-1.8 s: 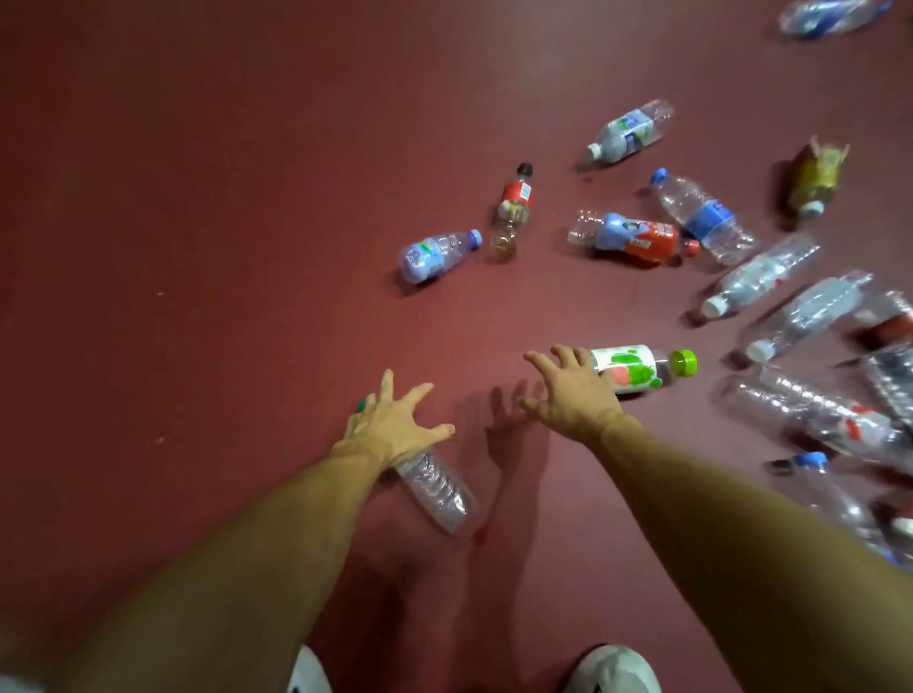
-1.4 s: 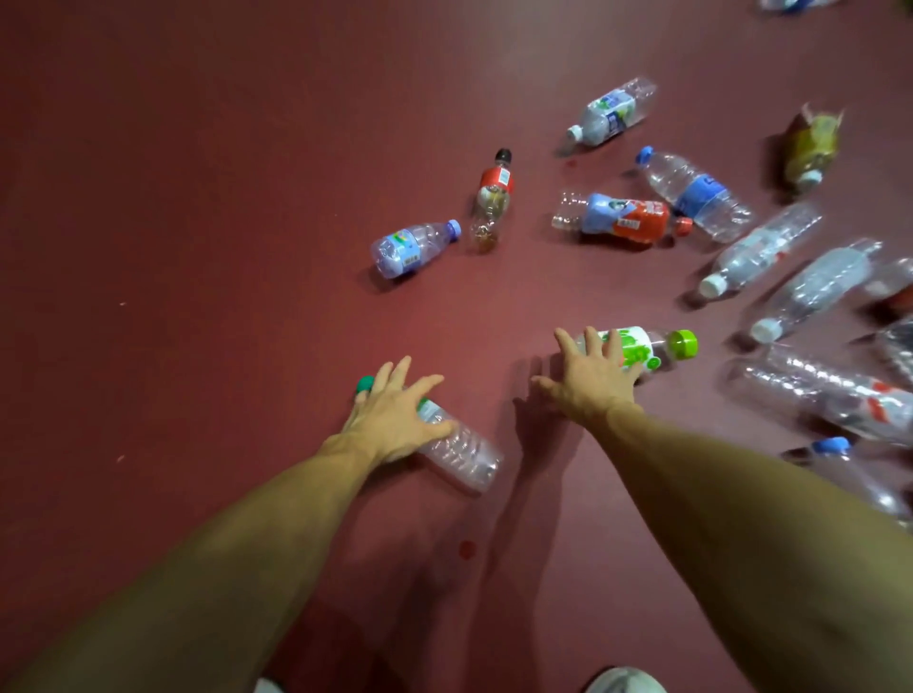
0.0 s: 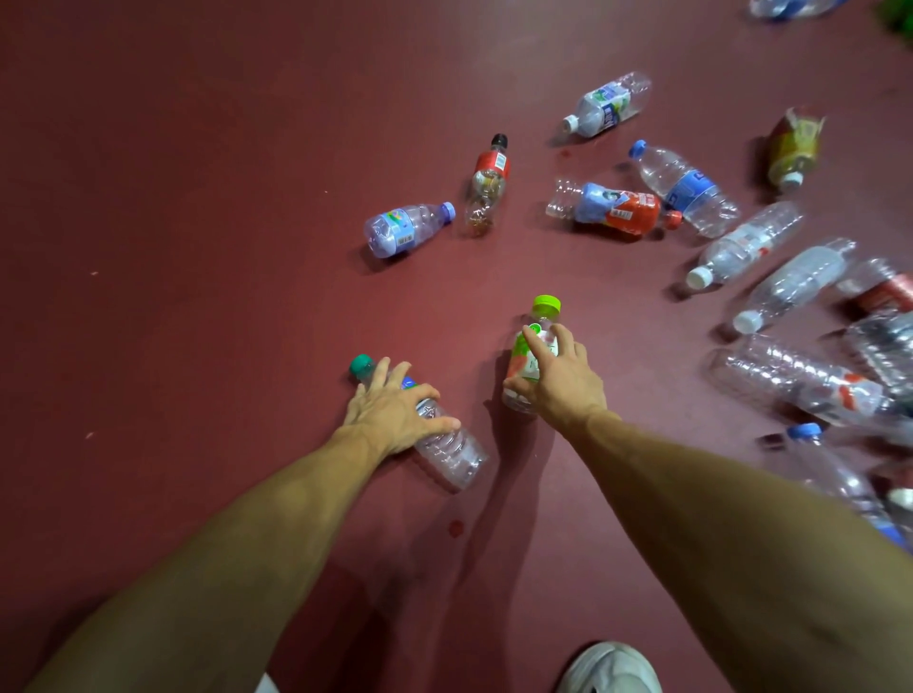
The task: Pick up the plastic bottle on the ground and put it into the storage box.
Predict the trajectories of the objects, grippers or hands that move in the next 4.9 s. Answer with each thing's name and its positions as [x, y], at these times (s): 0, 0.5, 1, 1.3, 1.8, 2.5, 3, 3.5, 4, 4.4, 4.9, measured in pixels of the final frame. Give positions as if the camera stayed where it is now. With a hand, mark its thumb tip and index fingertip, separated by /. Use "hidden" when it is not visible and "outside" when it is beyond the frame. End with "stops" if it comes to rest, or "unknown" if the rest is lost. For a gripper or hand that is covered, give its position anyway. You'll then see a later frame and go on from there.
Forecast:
clear bottle with teal cap and blue-green label: [421, 424] [444, 420] [422, 414] [420, 413] [422, 414] [633, 192] hidden hidden hidden hidden hidden
bottle with lime cap and white fruit label: [532, 354] [525, 371] [531, 379] [529, 378] [528, 376] outside hidden hidden hidden hidden hidden
left hand: [459, 422]/[441, 396] [481, 423]/[429, 338] [450, 436]/[450, 366] [450, 442]/[450, 369] [446, 440]/[453, 368] outside unknown
right hand: [507, 378]/[526, 326] [504, 406]/[521, 343] [506, 414]/[520, 351] [501, 421]/[516, 354] [501, 420]/[518, 348] outside unknown

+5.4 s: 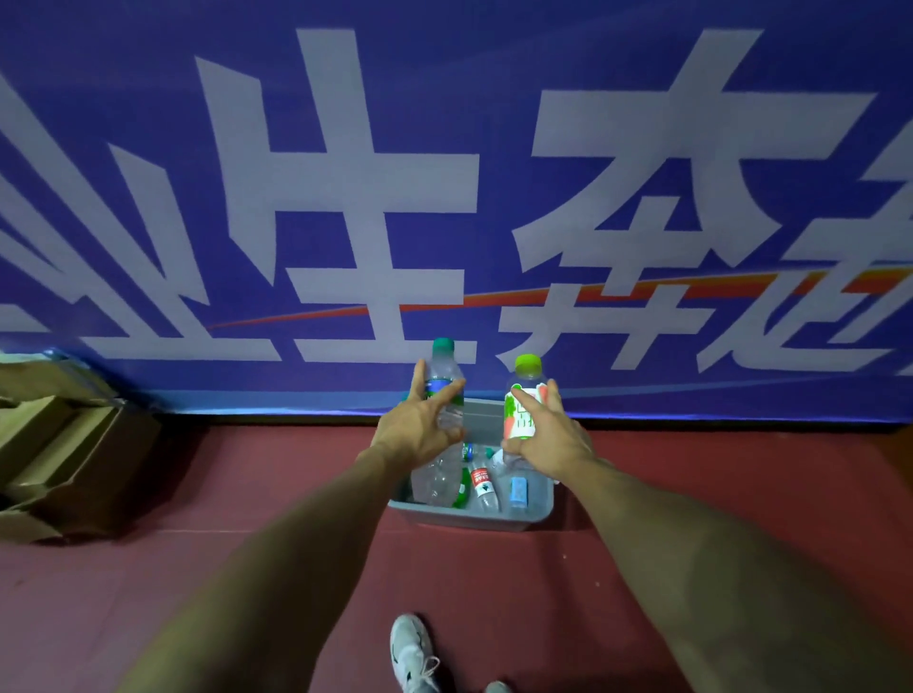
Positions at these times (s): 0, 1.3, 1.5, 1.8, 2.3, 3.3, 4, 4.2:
bottle with lime cap and white fruit label: [524, 410] [496, 434] [496, 434] [496, 434] hidden hidden hidden hidden
left hand: [463, 429]/[458, 377] [485, 324]/[469, 294] [477, 322]/[460, 296] [414, 338]/[391, 312] outside unknown
right hand: [501, 445]/[514, 385] [518, 305]/[520, 274] [513, 311]/[511, 283] [447, 329]/[434, 300] [69, 662]/[15, 616] unknown

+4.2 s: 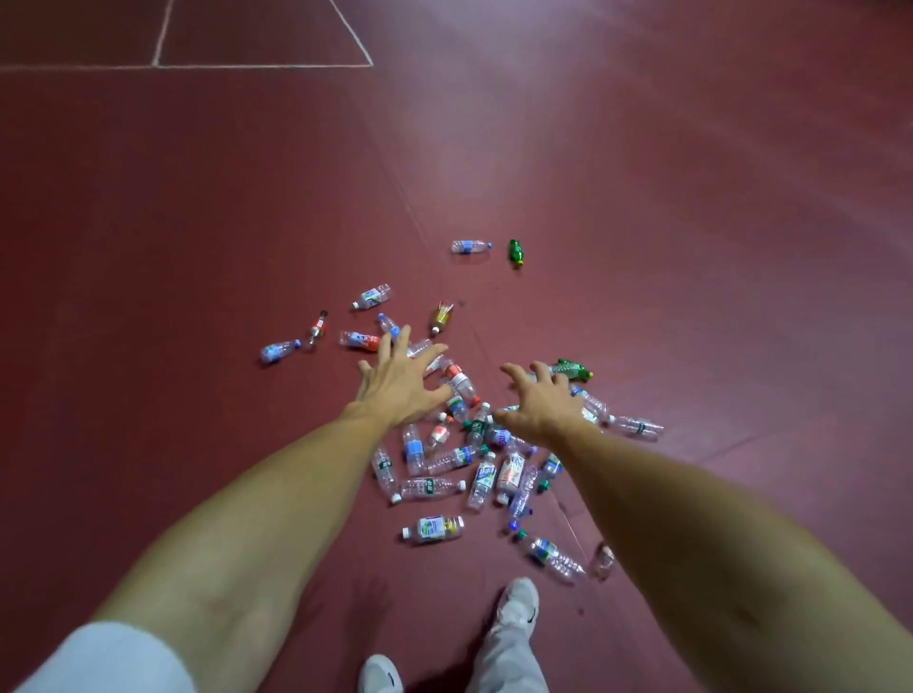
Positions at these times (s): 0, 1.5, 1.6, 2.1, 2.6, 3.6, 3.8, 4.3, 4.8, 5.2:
left hand: [446, 387]/[443, 343] [448, 473]/[440, 449] [447, 471]/[439, 448] [422, 471]/[417, 442] [425, 469]/[418, 443] [409, 467]/[405, 439] [415, 463]/[406, 441] [419, 467]/[408, 439] stops
right hand: [491, 412]/[503, 363] [462, 474]/[475, 446] [462, 476]/[473, 448] [436, 467]/[441, 439] [431, 475]/[435, 448] [432, 462]/[437, 442] [436, 464]/[437, 442] [447, 469]/[441, 441] stops

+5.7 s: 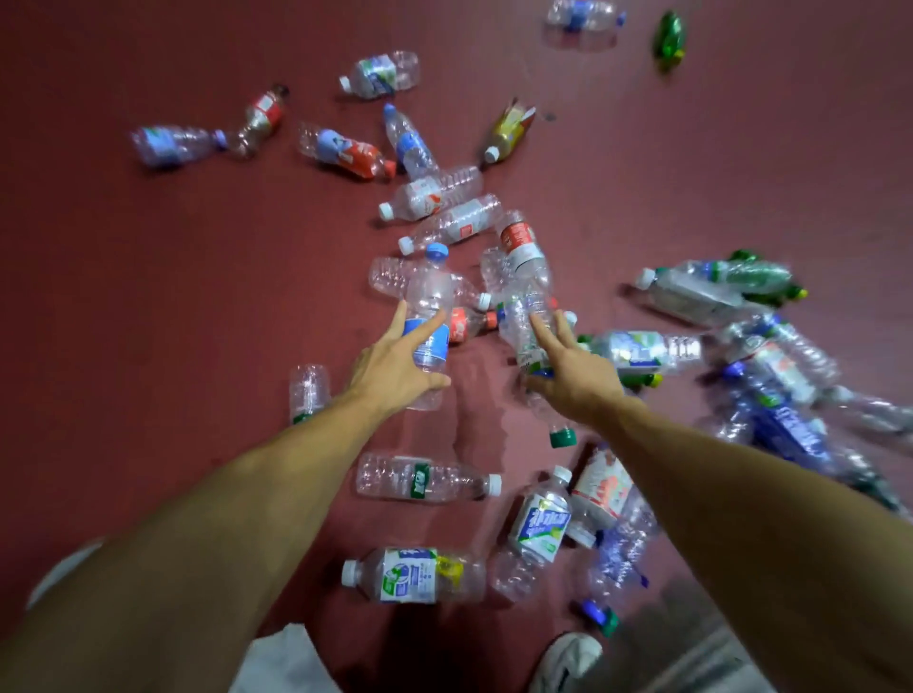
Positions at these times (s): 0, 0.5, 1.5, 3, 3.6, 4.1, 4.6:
clear bottle with blue cap and blue label: [427, 329] outside hidden hidden hidden hidden hidden
ribbed clear bottle with green cap: [538, 364] outside hidden hidden hidden hidden hidden
left hand: [450, 380]/[442, 308] outside unknown
right hand: [526, 374]/[533, 308] outside unknown

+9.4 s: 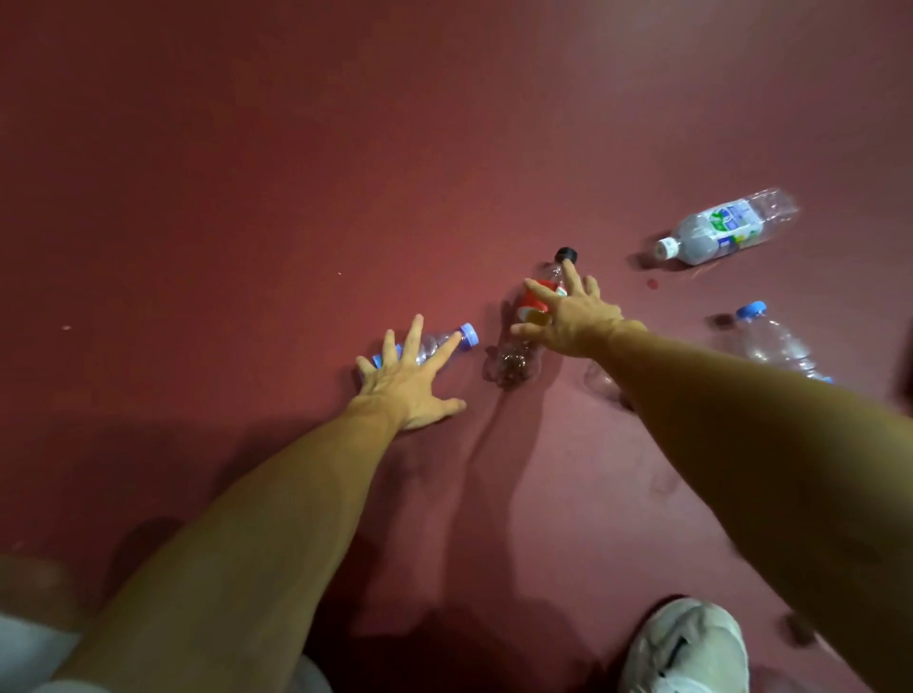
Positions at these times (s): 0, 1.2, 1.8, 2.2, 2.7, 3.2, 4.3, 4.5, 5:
small bluish bottle with lavender-blue cap: [419, 353] [456, 352] [465, 355] [464, 355] [475, 369] outside hidden hidden hidden
bottle with red cap and red-blue label: [616, 386] [677, 387] [643, 424] [639, 420] [623, 394] outside hidden hidden hidden
left hand: [467, 403]/[455, 329] [521, 394]/[484, 321] [528, 392]/[488, 323] [528, 393]/[485, 322] [528, 395]/[489, 332] outside unknown
right hand: [511, 327]/[528, 278] [588, 381]/[631, 326] [603, 405]/[653, 322] [615, 439]/[608, 351] [599, 394]/[603, 316] outside unknown

